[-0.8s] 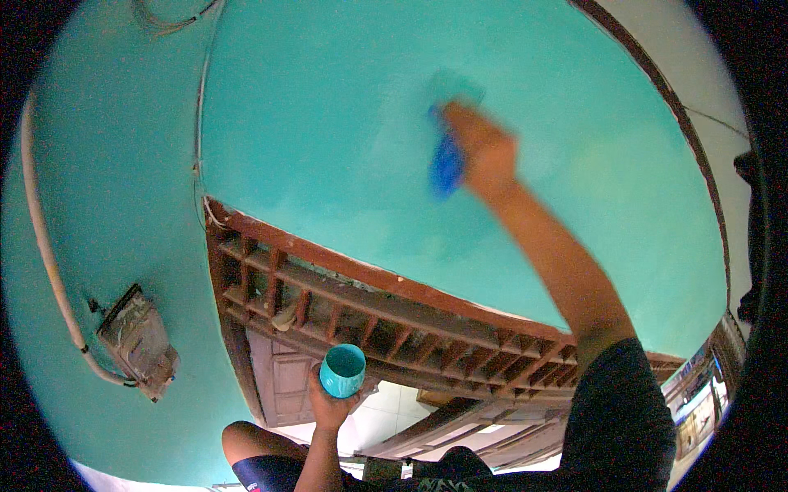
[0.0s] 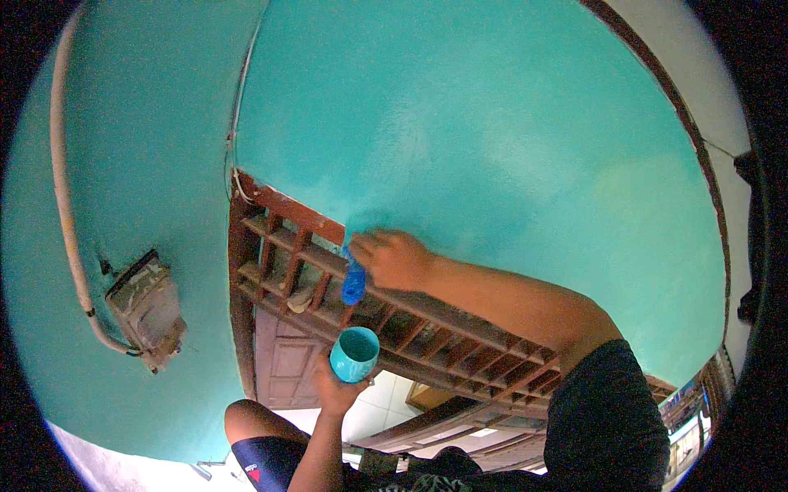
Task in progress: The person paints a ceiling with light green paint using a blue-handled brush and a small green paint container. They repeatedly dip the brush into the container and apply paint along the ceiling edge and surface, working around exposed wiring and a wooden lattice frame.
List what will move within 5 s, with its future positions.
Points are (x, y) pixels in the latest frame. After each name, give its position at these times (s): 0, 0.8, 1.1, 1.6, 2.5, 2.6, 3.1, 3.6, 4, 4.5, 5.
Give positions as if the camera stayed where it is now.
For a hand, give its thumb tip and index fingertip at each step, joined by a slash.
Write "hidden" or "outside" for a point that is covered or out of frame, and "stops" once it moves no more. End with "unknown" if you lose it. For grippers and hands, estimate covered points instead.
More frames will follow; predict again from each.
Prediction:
blue-handled paintbrush: (355, 261) (352, 86) (343, 274) (508, 224) (584, 216) (533, 250) (541, 250) (543, 248) (507, 271) (596, 226) (617, 225)
small green paint cup: (355, 354) (358, 358) (358, 356) (353, 360) (350, 365) (348, 365) (353, 365) (353, 366) (356, 365) (352, 366) (352, 372)
left hand: (370, 379)/(338, 351) (369, 379)/(341, 352) (375, 380)/(342, 347) (368, 384)/(340, 351) (361, 390)/(338, 357) (360, 390)/(336, 357) (364, 391)/(342, 358) (365, 392)/(342, 358) (366, 390)/(344, 357) (363, 392)/(343, 361) (359, 397)/(341, 367)
right hand: (365, 253)/(357, 231) (338, 136)/(338, 125) (354, 268)/(346, 253) (511, 229)/(510, 209) (561, 220)/(569, 202) (528, 254)/(533, 227) (541, 250)/(546, 237) (544, 246)/(548, 234) (505, 272)/(510, 250) (599, 222)/(604, 211) (607, 224)/(615, 216)

